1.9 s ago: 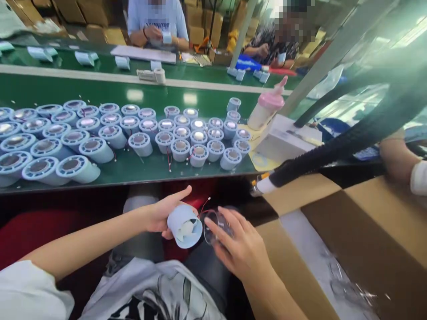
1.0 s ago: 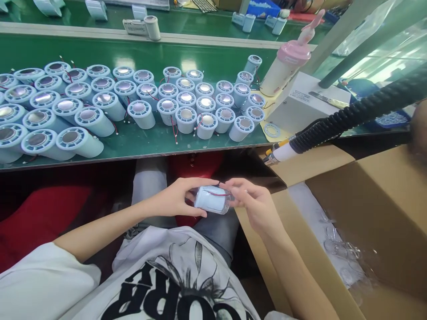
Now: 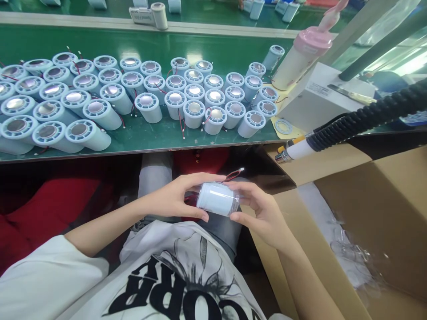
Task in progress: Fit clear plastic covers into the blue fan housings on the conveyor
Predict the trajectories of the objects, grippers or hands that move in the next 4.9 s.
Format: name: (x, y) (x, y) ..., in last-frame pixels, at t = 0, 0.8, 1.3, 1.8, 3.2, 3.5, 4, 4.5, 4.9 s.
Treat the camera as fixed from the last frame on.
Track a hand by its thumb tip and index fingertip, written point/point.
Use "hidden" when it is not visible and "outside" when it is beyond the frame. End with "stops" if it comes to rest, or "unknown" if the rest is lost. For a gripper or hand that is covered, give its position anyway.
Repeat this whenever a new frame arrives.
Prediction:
light blue fan housing: (216, 199) (261, 166) (251, 176) (248, 203) (262, 169) (255, 172) (252, 180) (255, 195) (252, 203)
clear plastic cover: (223, 200) (264, 170) (257, 181) (255, 205) (263, 173) (264, 182) (263, 190) (260, 198) (256, 205)
left hand: (209, 221)/(226, 178) (263, 161)/(264, 151) (249, 188)/(259, 157) (235, 222)/(264, 186) (269, 168)/(272, 154) (254, 179)/(261, 161) (242, 188)/(251, 195) (235, 213)/(266, 165) (232, 223)/(269, 182)
right hand: (228, 214)/(229, 189) (262, 179)/(271, 173) (251, 196)/(264, 183) (259, 222)/(263, 196) (272, 167)/(259, 167) (275, 169)/(264, 175) (272, 173)/(256, 183) (278, 190)/(261, 192) (277, 194)/(259, 201)

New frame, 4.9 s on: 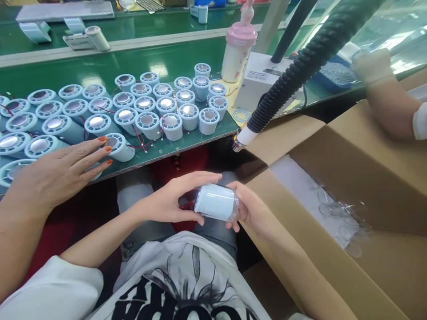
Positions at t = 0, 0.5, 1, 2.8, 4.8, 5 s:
light blue fan housing: (216, 202) (212, 206) (207, 202) (214, 182) (133, 54) (133, 54)
clear plastic cover: (220, 203) (216, 207) (209, 203) (216, 184) (135, 56) (135, 56)
light blue fan housing: hidden hidden hidden hidden (77, 157) (77, 177)
left hand: (203, 226)/(222, 177) (200, 227)/(221, 186) (205, 211)/(211, 184) (207, 203)/(213, 175) (90, 160)/(71, 158) (69, 187)/(88, 166)
right hand: (233, 186)/(227, 196) (233, 192)/(225, 198) (221, 218)/(218, 200) (250, 203)/(252, 178) unknown

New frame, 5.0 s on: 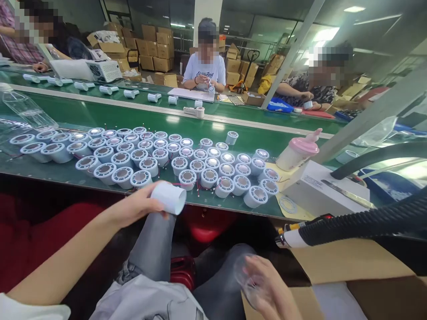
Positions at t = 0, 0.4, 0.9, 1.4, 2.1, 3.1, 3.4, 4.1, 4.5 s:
light blue fan housing: (169, 197) (189, 256) (199, 270) (233, 290) (239, 290) (236, 297) (236, 300) (250, 261) (269, 244)
clear plastic cover: (252, 280) (218, 245) (211, 280) (242, 300) (246, 297) (243, 305) (243, 307) (254, 268) (273, 251)
left hand: (167, 205)/(173, 191) (201, 248)/(202, 251) (192, 303)/(215, 259) (231, 307)/(243, 271) (225, 319)/(252, 269) outside/(249, 275) outside/(250, 278) (243, 275)/(258, 240) (274, 252)/(279, 232)
right hand: (257, 296)/(247, 263) (216, 258)/(206, 237) (218, 275)/(215, 295) outside/(244, 296) (255, 319)/(254, 282) (259, 319)/(253, 288) (262, 297)/(250, 296) (264, 256)/(244, 261) (280, 242)/(262, 243)

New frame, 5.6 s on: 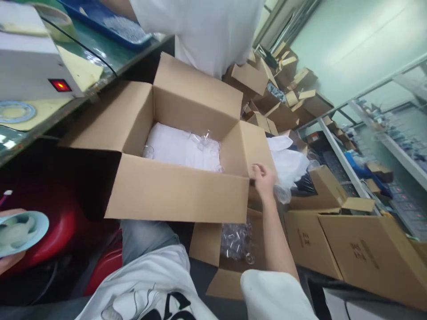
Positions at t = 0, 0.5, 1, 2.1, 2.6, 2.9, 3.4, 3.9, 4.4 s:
clear plastic cover: hidden hidden (165, 169) outside outside outside outside outside outside

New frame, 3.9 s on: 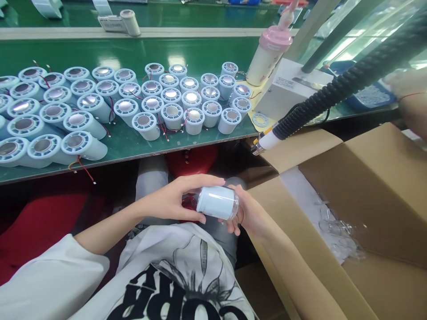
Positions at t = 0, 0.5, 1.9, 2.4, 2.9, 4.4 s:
light blue fan housing: (216, 202) (216, 199) hidden (147, 39) stops
clear plastic cover: (221, 203) (220, 200) hidden (148, 42) stops
light blue fan housing: (145, 125) (145, 125) hidden (141, 125) (143, 170) (211, 192)
left hand: (204, 223)/(225, 183) (211, 217)/(223, 182) unknown
right hand: (232, 182)/(219, 201) (228, 222)/(232, 179) unknown

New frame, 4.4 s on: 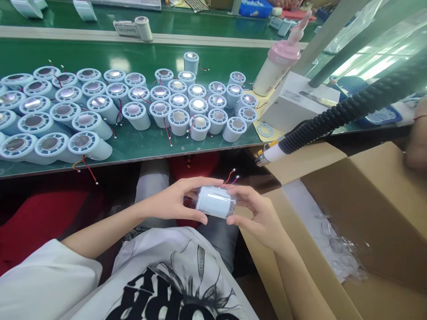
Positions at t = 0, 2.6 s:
light blue fan housing: (214, 202) (202, 46)
clear plastic cover: (221, 204) (202, 48)
light blue fan housing: (136, 115) (131, 143)
left hand: (209, 223)/(225, 182) (130, 137)/(135, 137)

